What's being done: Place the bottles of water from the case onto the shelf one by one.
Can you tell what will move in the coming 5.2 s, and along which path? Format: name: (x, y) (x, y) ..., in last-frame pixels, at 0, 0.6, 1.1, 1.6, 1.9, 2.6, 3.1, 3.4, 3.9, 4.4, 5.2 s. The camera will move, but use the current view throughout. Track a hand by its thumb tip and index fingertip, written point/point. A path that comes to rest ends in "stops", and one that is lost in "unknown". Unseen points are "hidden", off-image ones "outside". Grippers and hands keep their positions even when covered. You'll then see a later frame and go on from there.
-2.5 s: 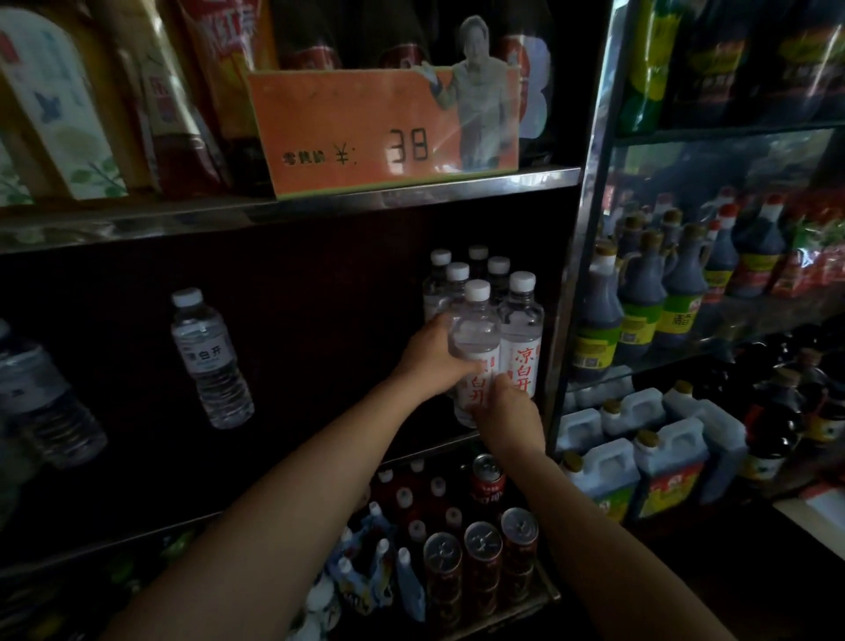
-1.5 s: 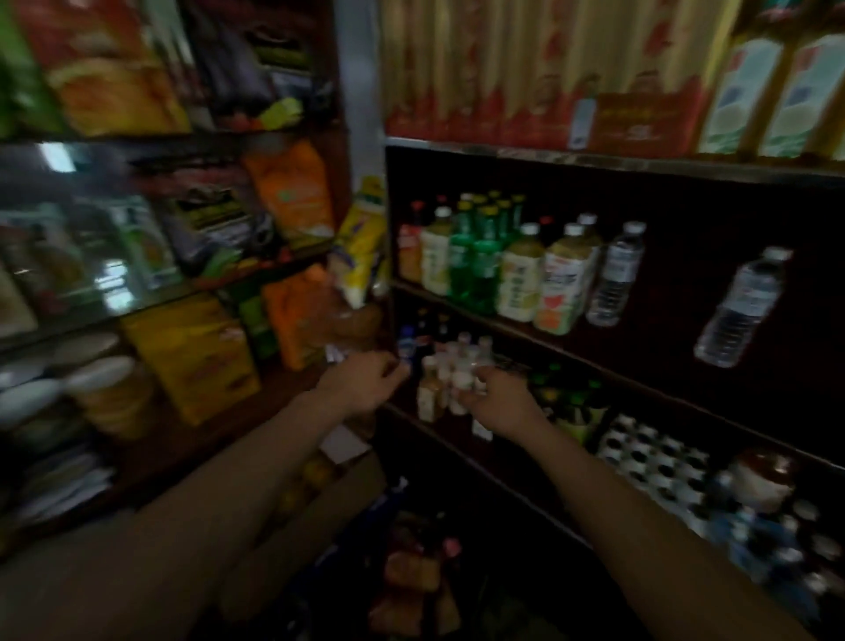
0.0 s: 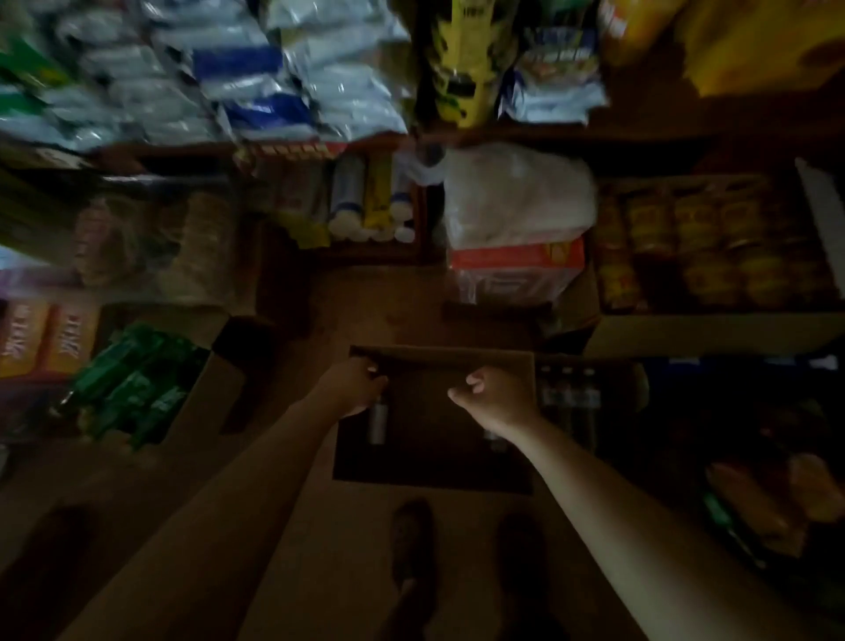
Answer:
water bottle with red-lettered white label: (378, 418) (378, 418) (389, 415) (399, 413) (411, 397) (816, 226) hidden hidden hidden hidden hidden
left hand: (383, 374)/(376, 371) (397, 394)/(390, 391) unknown
right hand: (444, 387)/(463, 380) (427, 398)/(438, 390) (429, 392)/(440, 380) (432, 393)/(441, 386) (429, 379)/(440, 380) (722, 267)/(695, 288) unknown

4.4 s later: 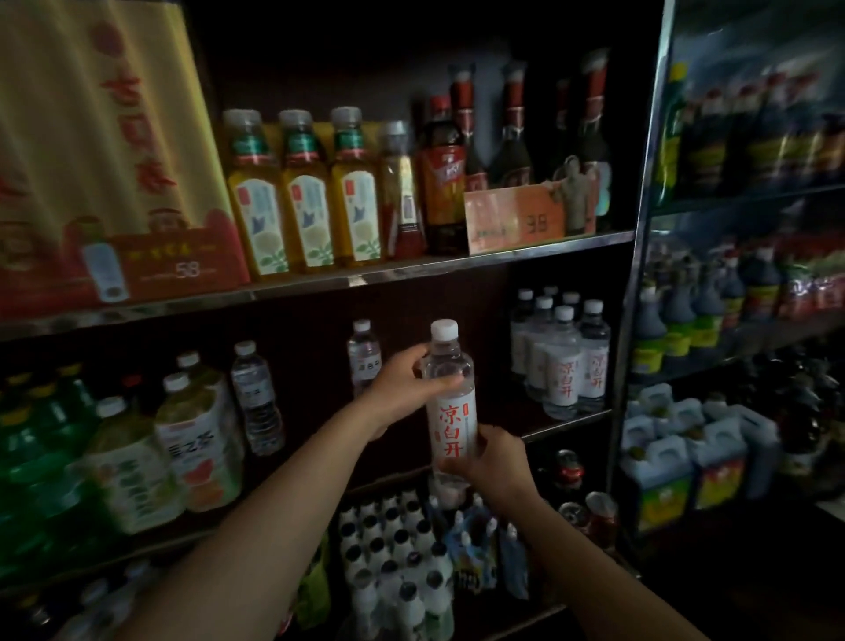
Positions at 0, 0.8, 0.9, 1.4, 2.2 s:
water bottle with red-lettered white label: (450, 407) (501, 349) (501, 345) (501, 332) (502, 344)
left hand: (465, 378)/(456, 350) (510, 342)/(499, 321) (510, 338)/(498, 318) (511, 328)/(496, 310) (365, 429)/(348, 418)
right hand: (437, 467)/(457, 440) (495, 394)/(512, 387) (497, 387)/(511, 382) (504, 373)/(510, 368) (412, 414)/(412, 417)

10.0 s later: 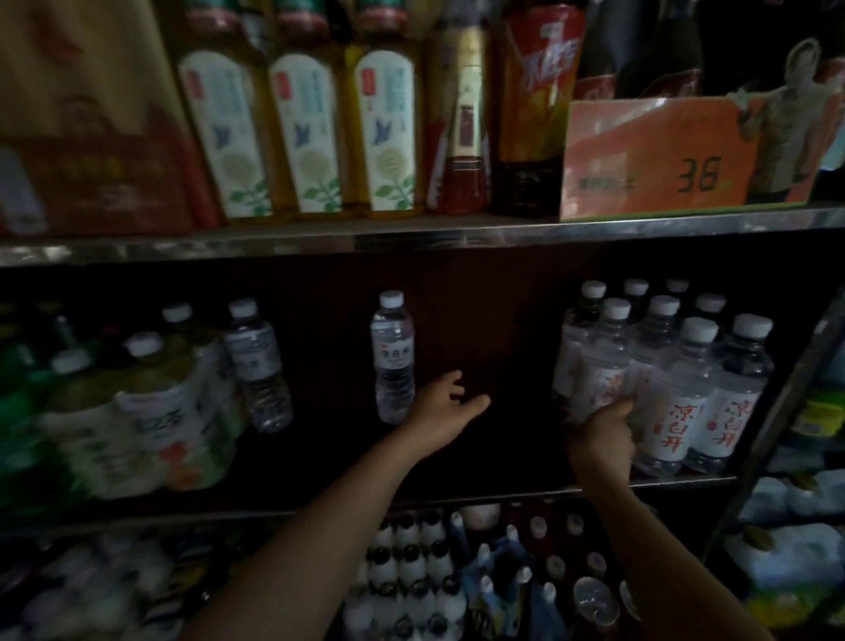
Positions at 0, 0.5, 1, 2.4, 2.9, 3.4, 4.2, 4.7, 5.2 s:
left hand: (487, 397)/(459, 373) (228, 535)/(221, 509) outside outside unknown
right hand: (569, 423)/(619, 408) (347, 494)/(392, 466) outside outside outside outside unknown

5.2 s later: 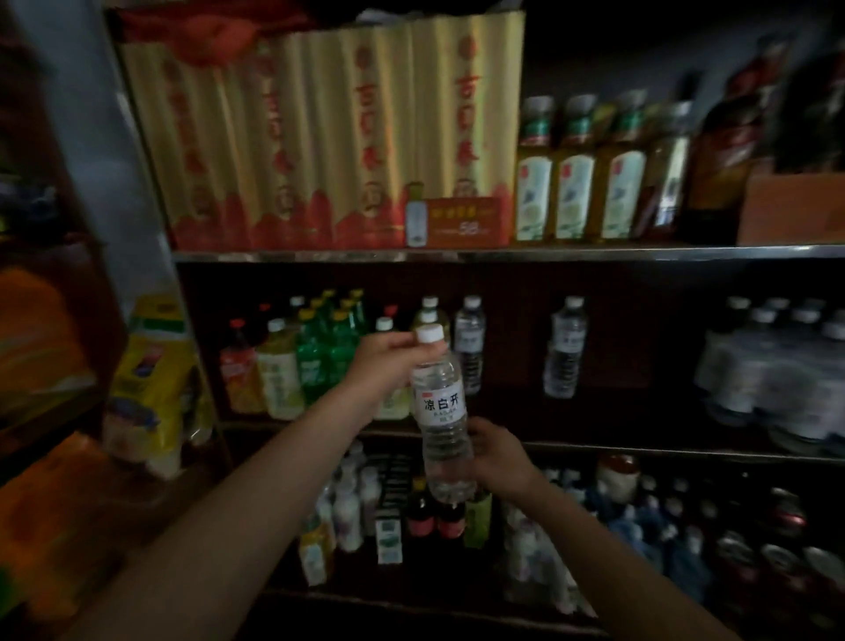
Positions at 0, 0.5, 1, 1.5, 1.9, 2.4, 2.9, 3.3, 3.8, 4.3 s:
ribbed water bottle with black-lettered label: (441, 414) (488, 359) (479, 355) (474, 349) (474, 351) (476, 348) (475, 328) stops
ribbed water bottle with black-lettered label: (565, 348) (565, 348) (565, 348) (563, 351) (566, 355) (518, 390) (458, 385) (459, 385) (463, 374) (463, 374)
left hand: (447, 348)/(441, 342) (499, 321)/(486, 324) (485, 326)/(475, 325) (479, 321)/(470, 322) (477, 321)/(467, 324) (490, 298)/(484, 293) (471, 339)/(472, 322) (472, 340)/(472, 320) (399, 355)/(392, 330) outside
right hand: (430, 477)/(444, 436) (477, 400)/(483, 386) (469, 390)/(482, 378) (550, 369)/(576, 353) (550, 376)/(573, 363) (509, 413)/(527, 391) (451, 408)/(470, 384) (451, 407)/(474, 385) (431, 380)/(445, 378) outside/(81, 608)

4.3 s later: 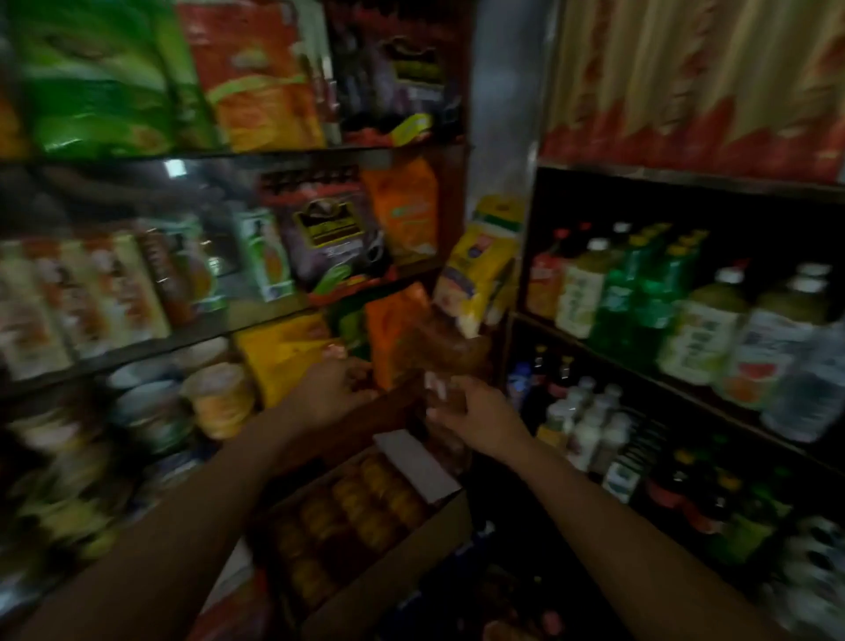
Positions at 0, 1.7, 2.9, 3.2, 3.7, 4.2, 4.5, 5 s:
ribbed water bottle with black-lettered label: hidden outside (341, 576) (404, 461) (759, 377) outside outside outside
left hand: (375, 395)/(371, 370) outside (331, 525)/(339, 516) (405, 406)/(411, 396) (779, 321)/(778, 310) outside outside outside
right hand: (424, 408)/(446, 375) outside (336, 552)/(334, 570) (410, 512)/(395, 483) (709, 438)/(709, 393) outside outside outside

